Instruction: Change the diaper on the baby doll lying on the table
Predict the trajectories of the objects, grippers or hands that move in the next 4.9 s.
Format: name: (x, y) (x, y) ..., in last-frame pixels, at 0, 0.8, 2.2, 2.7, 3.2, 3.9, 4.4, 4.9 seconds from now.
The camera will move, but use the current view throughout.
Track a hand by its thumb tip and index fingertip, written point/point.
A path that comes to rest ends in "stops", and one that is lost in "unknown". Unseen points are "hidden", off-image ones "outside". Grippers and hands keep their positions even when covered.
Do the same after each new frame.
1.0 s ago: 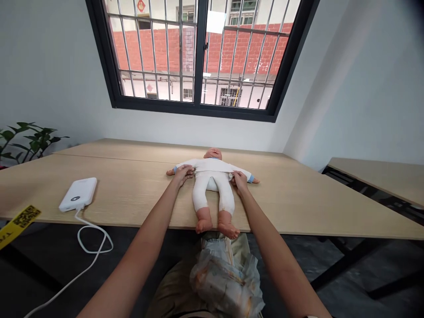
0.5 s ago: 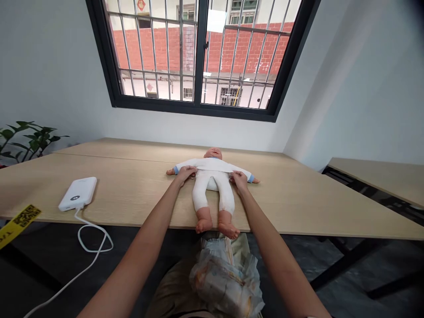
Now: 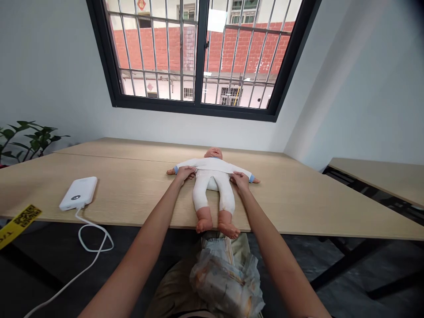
white diaper with orange print: (225, 279) (225, 279) (225, 279) (225, 279) (225, 279) (226, 281) (222, 292) (219, 296)
left hand: (198, 169)/(195, 171) (197, 170)/(194, 170) (197, 172)/(194, 171) (196, 172)/(193, 170) (192, 175)/(192, 173) (209, 256)/(201, 271) (204, 262)/(198, 255) (201, 258)/(194, 254)

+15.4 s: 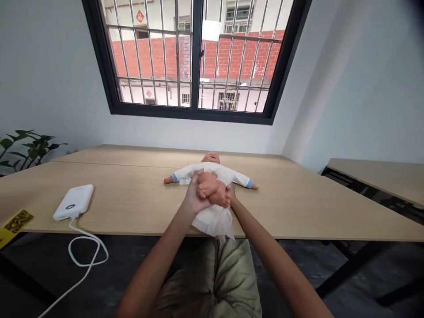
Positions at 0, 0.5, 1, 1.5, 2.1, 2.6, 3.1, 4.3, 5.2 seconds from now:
left hand: (204, 170)/(211, 177) (200, 196)/(211, 204) stops

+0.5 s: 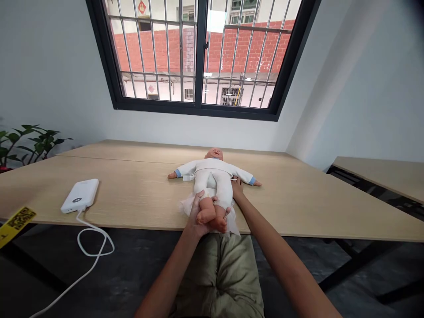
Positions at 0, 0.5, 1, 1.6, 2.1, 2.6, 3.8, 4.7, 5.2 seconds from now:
right hand: (226, 182)/(228, 175) (236, 180)/(234, 174) (235, 178)/(238, 175) (240, 175)/(241, 176) (230, 184)/(230, 184) (231, 182)/(230, 181) (232, 181)/(232, 181) (233, 175)/(233, 176) (232, 181)/(229, 176)

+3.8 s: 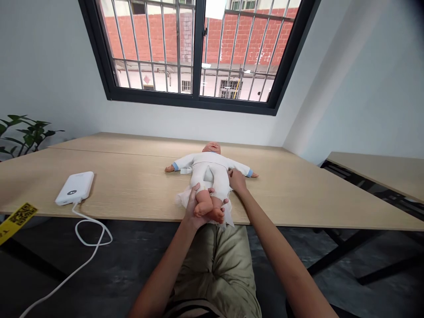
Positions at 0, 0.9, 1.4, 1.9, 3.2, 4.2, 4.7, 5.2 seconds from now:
left hand: (201, 185)/(212, 192) (201, 184)/(212, 192) (201, 184)/(212, 192) (201, 184)/(212, 192) (200, 185)/(212, 192) (206, 186)/(216, 192) (195, 184)/(196, 187) unknown
right hand: (229, 175)/(229, 175) (230, 168)/(230, 170) (229, 174)/(226, 170) (237, 177)/(233, 174) (234, 167)/(232, 170) (230, 170)/(230, 170) (228, 179)/(230, 172) (231, 187)/(231, 175)

